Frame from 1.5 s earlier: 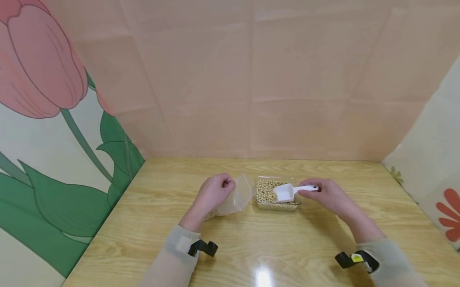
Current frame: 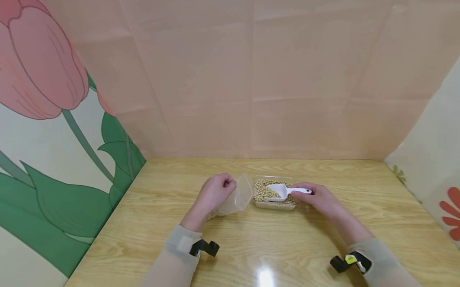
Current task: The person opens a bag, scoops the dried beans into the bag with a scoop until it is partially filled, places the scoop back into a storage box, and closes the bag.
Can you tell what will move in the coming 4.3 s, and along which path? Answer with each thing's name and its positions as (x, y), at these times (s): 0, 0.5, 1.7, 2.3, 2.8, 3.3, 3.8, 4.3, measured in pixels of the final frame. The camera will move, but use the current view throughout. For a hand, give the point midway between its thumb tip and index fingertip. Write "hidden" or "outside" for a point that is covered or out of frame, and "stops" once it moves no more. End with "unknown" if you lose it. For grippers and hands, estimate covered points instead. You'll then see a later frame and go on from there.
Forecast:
white plastic scoop: (284, 191) (285, 189) (274, 179) (262, 183) (262, 184) (262, 184) (262, 184) (268, 181)
right hand: (300, 192) (304, 190) (294, 181) (282, 182) (280, 184) (279, 185) (279, 185) (287, 181)

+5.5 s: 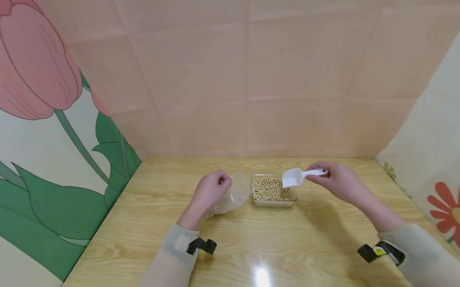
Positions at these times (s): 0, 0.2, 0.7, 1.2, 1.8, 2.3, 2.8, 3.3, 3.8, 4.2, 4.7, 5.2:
white plastic scoop: (299, 176) (301, 176) (297, 176) (291, 179) (286, 184) (284, 185) (282, 184) (283, 182) (285, 180) (284, 177) (274, 177) (263, 179)
right hand: (316, 175) (316, 174) (311, 174) (304, 177) (300, 182) (298, 185) (298, 184) (301, 183) (305, 183) (305, 179) (295, 178) (282, 179)

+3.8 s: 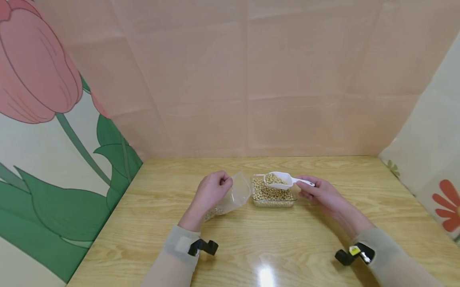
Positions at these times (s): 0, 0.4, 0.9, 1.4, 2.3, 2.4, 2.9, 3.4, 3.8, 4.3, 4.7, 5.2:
white plastic scoop: (285, 180) (284, 176) (274, 177) (263, 179) (258, 180) (258, 181) (258, 181) (267, 175) (286, 177) (294, 180) (293, 184) (287, 188)
right hand: (306, 182) (305, 179) (295, 178) (283, 179) (276, 180) (275, 180) (274, 181) (286, 175) (305, 176) (312, 179) (311, 182) (303, 187)

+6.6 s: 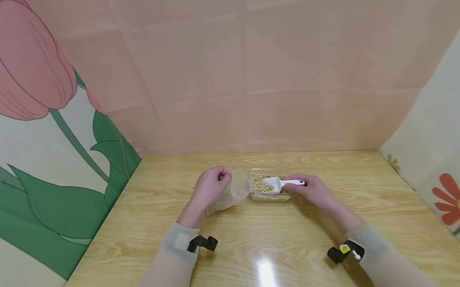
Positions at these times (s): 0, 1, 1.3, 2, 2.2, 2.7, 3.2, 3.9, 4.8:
white plastic scoop: (278, 184) (282, 175) (281, 174) (261, 174) (257, 175) (252, 173) (252, 172) (272, 166) (294, 171)
right hand: (293, 184) (303, 178) (303, 176) (281, 173) (276, 173) (269, 172) (269, 170) (290, 165) (311, 170)

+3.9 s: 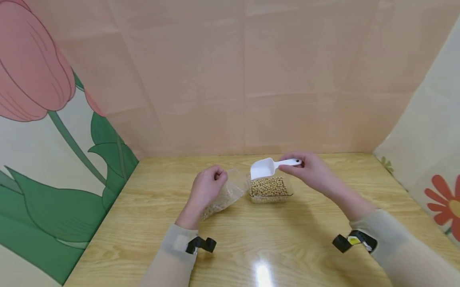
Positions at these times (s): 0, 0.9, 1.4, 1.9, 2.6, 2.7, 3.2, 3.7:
white plastic scoop: (270, 167) (291, 173) (293, 174) (291, 175) (283, 181) (283, 182) (277, 184) (272, 184)
right hand: (288, 167) (308, 171) (308, 171) (305, 171) (296, 177) (296, 179) (292, 182) (287, 183)

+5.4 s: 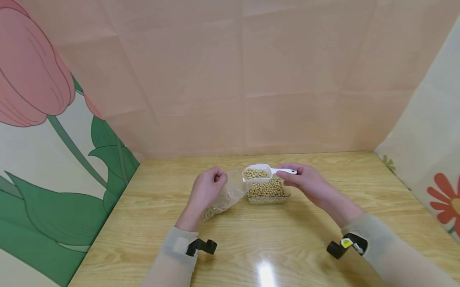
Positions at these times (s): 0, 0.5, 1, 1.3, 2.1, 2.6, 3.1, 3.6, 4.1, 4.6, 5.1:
white plastic scoop: (264, 173) (253, 177) (250, 177) (250, 176) (272, 170) (283, 174) (286, 179) (286, 183) (280, 187) (273, 188) (271, 187)
right hand: (286, 173) (272, 175) (266, 176) (266, 175) (290, 170) (301, 173) (303, 176) (301, 178) (294, 185) (289, 188) (287, 186)

